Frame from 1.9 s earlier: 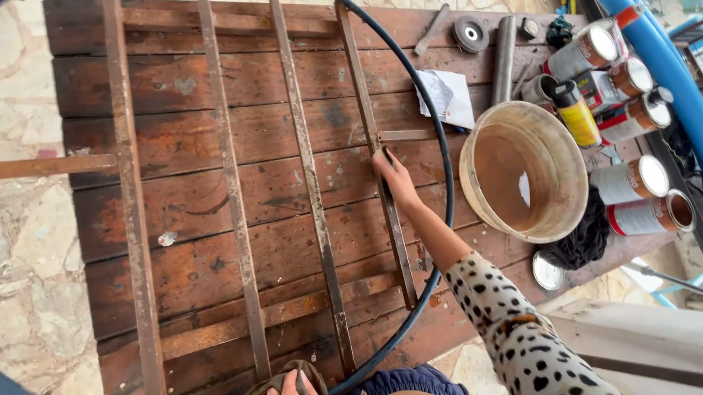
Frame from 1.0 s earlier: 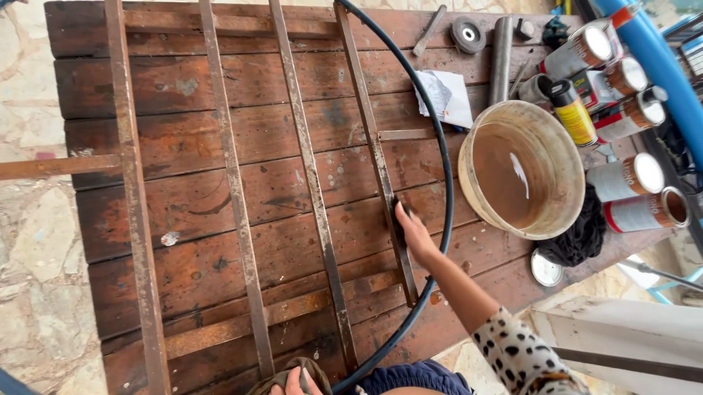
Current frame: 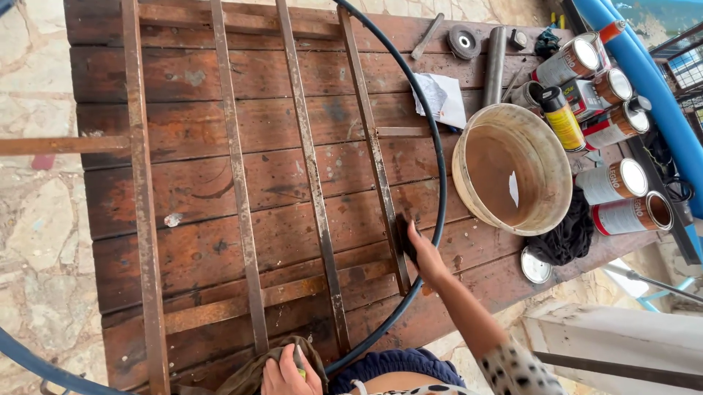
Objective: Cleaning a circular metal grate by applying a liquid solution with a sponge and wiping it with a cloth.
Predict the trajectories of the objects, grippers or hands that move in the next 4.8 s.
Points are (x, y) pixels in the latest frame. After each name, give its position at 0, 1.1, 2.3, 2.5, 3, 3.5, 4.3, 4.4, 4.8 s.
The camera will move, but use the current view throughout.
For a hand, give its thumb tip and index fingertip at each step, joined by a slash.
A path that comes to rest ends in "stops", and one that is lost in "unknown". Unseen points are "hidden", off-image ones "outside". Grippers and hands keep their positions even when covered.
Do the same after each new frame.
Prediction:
black sanding sponge: (404, 236) (450, 244) (556, 228) (527, 234) (540, 230) (541, 237) (530, 240) (529, 239) (563, 215)
olive-brown cloth with yellow trim: (275, 365) (261, 391) (341, 258) (338, 251) (328, 181) (340, 205) (355, 220) (349, 214) (318, 162)
left hand: (301, 349)/(293, 351) (288, 352)/(281, 349) (376, 250)/(363, 237) (374, 237)/(363, 231) (357, 155)/(347, 160) (375, 200)/(361, 183) (386, 217)/(380, 196) (379, 196)/(373, 183) (352, 142)/(345, 129)
right hand: (409, 224)/(404, 232) (477, 229)/(456, 235) (566, 217)/(555, 230) (543, 229)/(528, 236) (553, 225)/(544, 237) (560, 238)/(549, 248) (553, 246)/(540, 252) (553, 245)/(541, 250) (580, 214)/(568, 222)

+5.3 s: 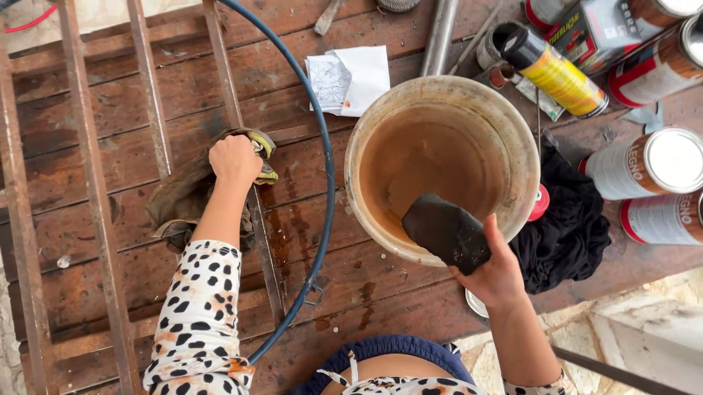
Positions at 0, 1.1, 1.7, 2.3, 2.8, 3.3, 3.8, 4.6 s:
black sanding sponge: (446, 232) (507, 149) (482, 189) (455, 200) (440, 209) (270, 190) (254, 187) (268, 179)
olive-brown cloth with yellow trim: (203, 189) (195, 321) (193, 324) (192, 328) (196, 319) (198, 329) (222, 332) (204, 347)
left hand: (250, 158)/(244, 158) (214, 347)/(206, 358) (226, 337)/(208, 346) (230, 343)/(210, 348) (236, 341)/(215, 334) (181, 363)/(163, 376) (209, 370)/(198, 377) (196, 379)/(179, 384)
right hand: (493, 210)/(455, 225) (534, 132)/(506, 139) (499, 166)/(478, 179) (454, 186)/(463, 180) (459, 193)/(454, 183) (266, 171)/(274, 173) (237, 166)/(254, 164) (253, 159)/(272, 166)

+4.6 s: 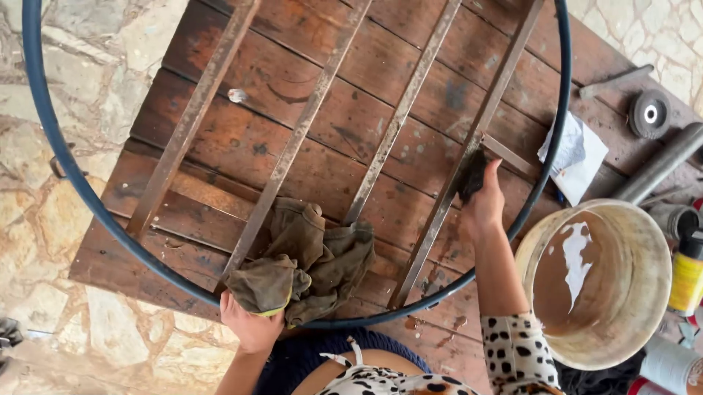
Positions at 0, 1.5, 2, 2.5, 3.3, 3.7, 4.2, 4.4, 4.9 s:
black sanding sponge: (471, 176) (466, 183) (454, 215) (450, 221) (424, 273) (420, 292) (478, 281) (432, 271) (427, 266)
olive-brown cloth with yellow trim: (299, 267) (303, 263) (303, 265) (304, 261) (295, 253) (300, 256) stops
left hand: (279, 292)/(254, 283) (283, 288)/(261, 285) (285, 289)/(259, 282) (284, 291)/(262, 282) (267, 281)/(252, 278) (279, 280)/(252, 273) (279, 278)/(255, 273) (281, 279)/(256, 274) (272, 282)/(260, 284)
right hand: (495, 158)/(470, 163) (489, 169)/(469, 168) (471, 206)/(445, 220) (442, 260)/(451, 243) (446, 259)/(433, 253) (440, 280)/(425, 275) (525, 275)/(483, 258) (462, 260)/(440, 252) (449, 252)/(438, 245)

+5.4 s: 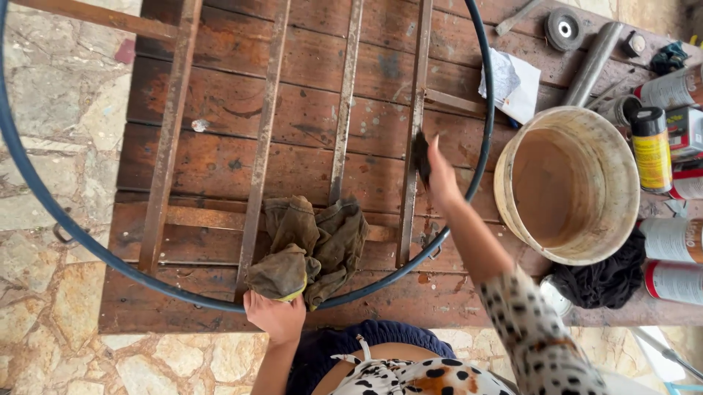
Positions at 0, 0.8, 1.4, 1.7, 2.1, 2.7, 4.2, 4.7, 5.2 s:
black sanding sponge: (421, 157) (427, 155) (427, 121) (429, 133) (457, 140) (533, 213) (586, 247) (580, 280) (616, 259)
olive-brown cloth with yellow trim: (305, 250) (312, 247) (310, 250) (310, 250) (307, 248) (345, 229) (369, 159) (378, 187) (361, 219)
left hand: (288, 279)/(273, 281) (302, 276)/(278, 278) (299, 279)/(278, 281) (294, 284)/(281, 284) (285, 280)/(273, 285) (389, 252)/(374, 228) (404, 170)/(423, 139) (400, 237)/(409, 233) (358, 252)/(348, 225)
right hand: (437, 137)/(420, 141) (441, 126)/(421, 138) (441, 95)/(420, 109) (442, 107)/(424, 122) (489, 118)/(452, 121) (578, 199)/(543, 208) (624, 245)/(581, 233) (620, 277)/(585, 264) (667, 259)/(633, 249)

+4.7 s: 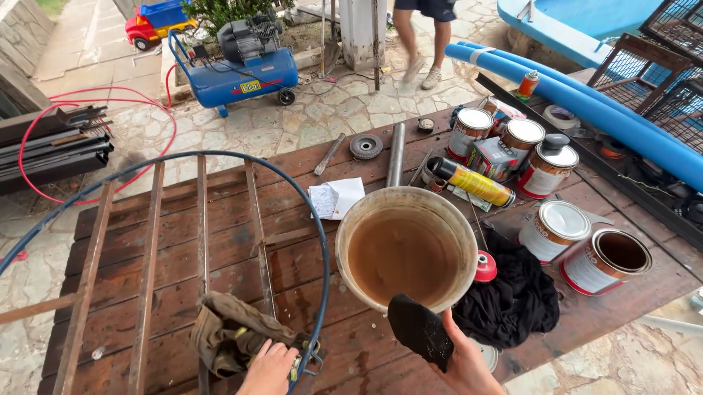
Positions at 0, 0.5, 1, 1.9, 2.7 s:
black sanding sponge: (421, 330) (440, 293) (424, 239) (383, 248) (242, 273)
olive-brown cloth with yellow trim: (242, 335) (223, 373) outside outside outside
left hand: (285, 371)/(296, 362) outside/(216, 385) outside outside outside
right hand: (448, 309)/(420, 312) (473, 272)/(446, 277) (395, 242)/(412, 227) (380, 228)/(377, 229) (235, 257)/(245, 269)

